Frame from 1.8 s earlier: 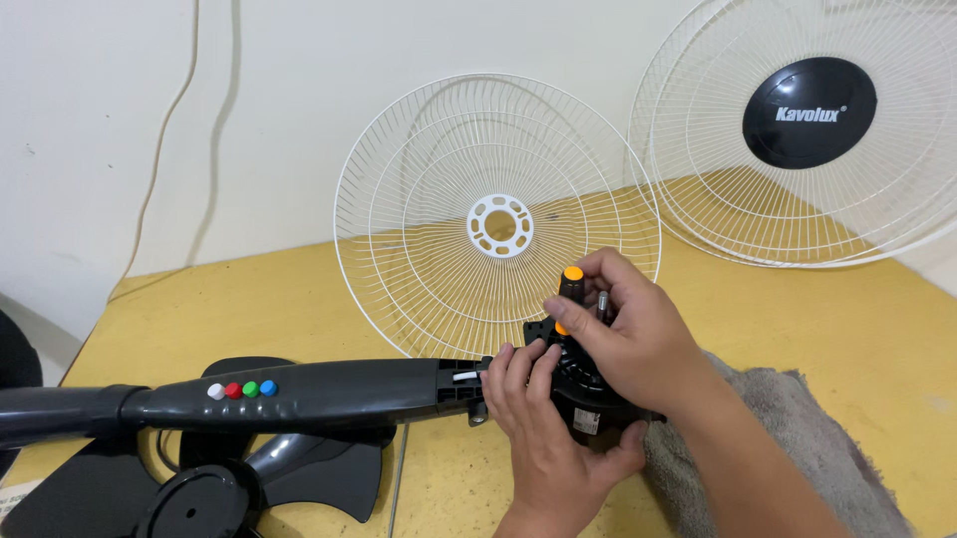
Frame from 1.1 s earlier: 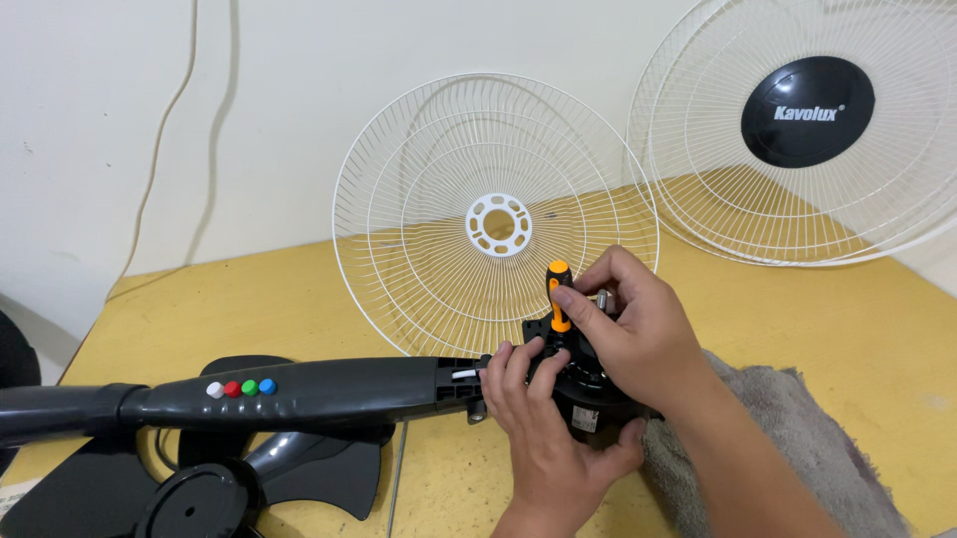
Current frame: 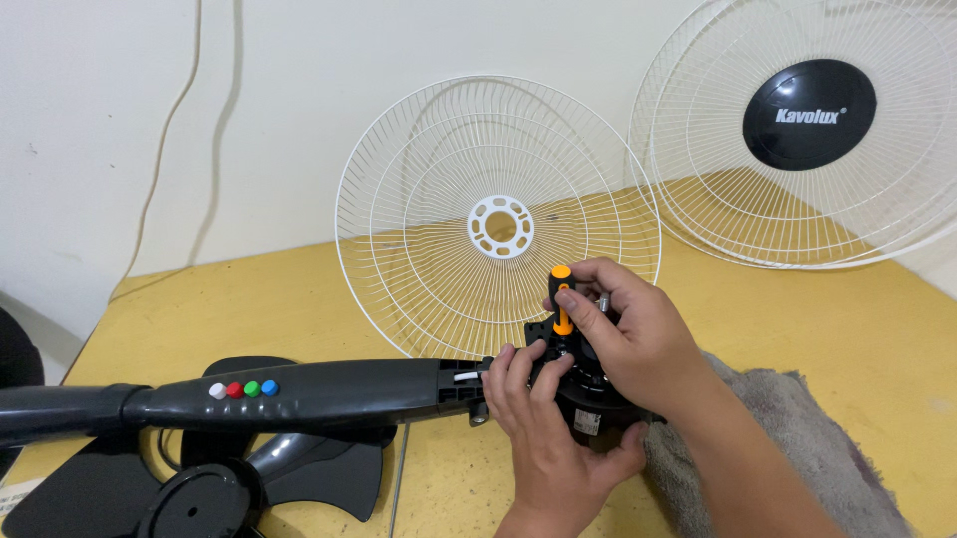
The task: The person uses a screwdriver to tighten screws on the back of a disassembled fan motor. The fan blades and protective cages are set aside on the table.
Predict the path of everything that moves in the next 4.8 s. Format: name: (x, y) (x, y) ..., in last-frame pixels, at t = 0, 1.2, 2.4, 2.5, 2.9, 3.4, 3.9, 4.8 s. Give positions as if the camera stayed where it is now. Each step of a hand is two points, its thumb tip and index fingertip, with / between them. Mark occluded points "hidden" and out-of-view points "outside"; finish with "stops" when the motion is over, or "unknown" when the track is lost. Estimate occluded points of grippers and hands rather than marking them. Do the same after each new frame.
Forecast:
right hand: (562, 299)/(560, 282) (564, 300)/(548, 287) (563, 307)/(559, 267) (576, 299)/(554, 258) (563, 307)/(569, 271) (572, 311)/(561, 269) stops

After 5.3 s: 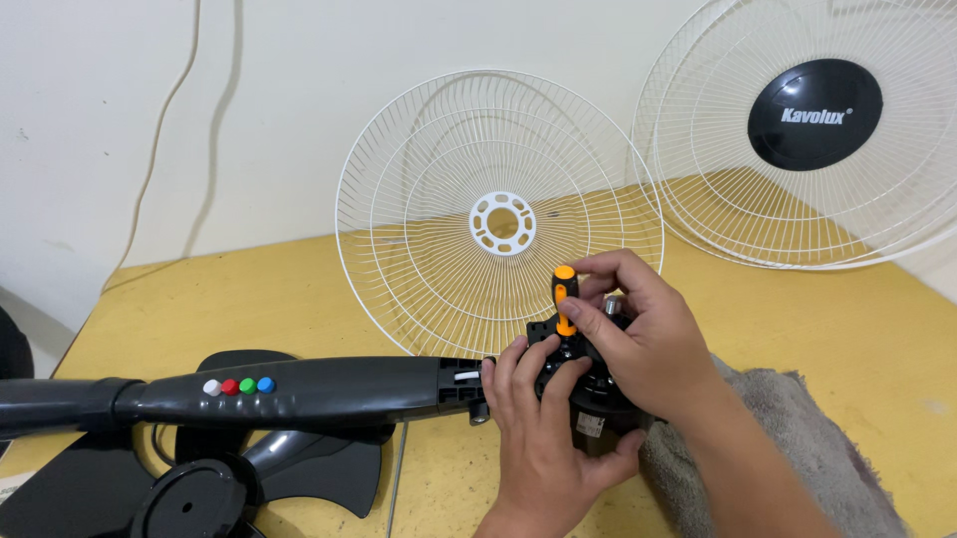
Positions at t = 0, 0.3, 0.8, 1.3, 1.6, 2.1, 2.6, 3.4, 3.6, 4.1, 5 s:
right hand: (565, 305)/(570, 266) (561, 311)/(551, 261) (565, 303)/(569, 260) (566, 305)/(577, 266) (569, 304)/(561, 265) (582, 299)/(560, 264) (572, 306)/(555, 265) (586, 309)/(574, 265) (578, 302)/(574, 276) (568, 315)/(573, 278) (574, 321)/(572, 269)

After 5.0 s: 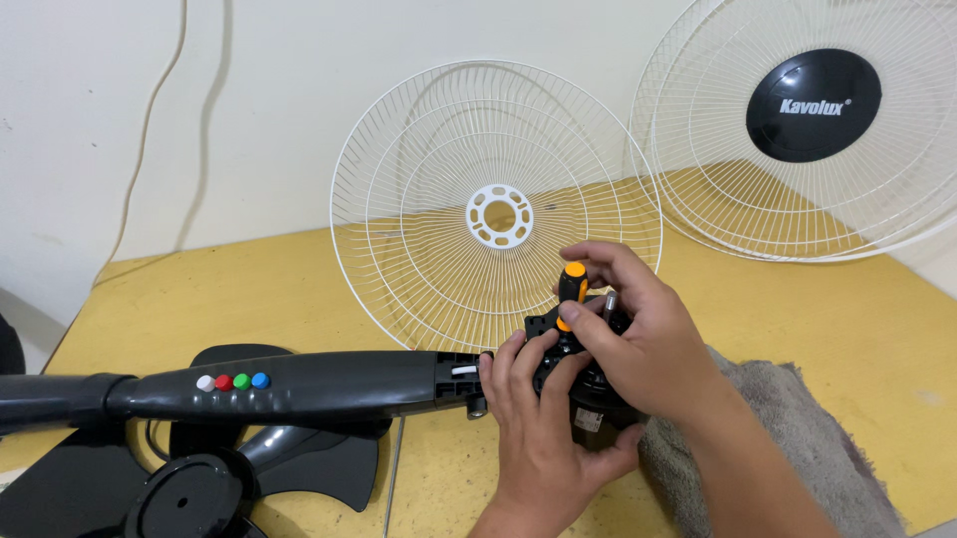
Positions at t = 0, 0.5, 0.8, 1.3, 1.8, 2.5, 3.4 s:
right hand: (572, 314)/(571, 262) (568, 308)/(558, 269) (558, 310)/(582, 286) (568, 300)/(582, 266) (568, 299)/(576, 260) (582, 296)/(565, 260) (577, 302)/(561, 257)

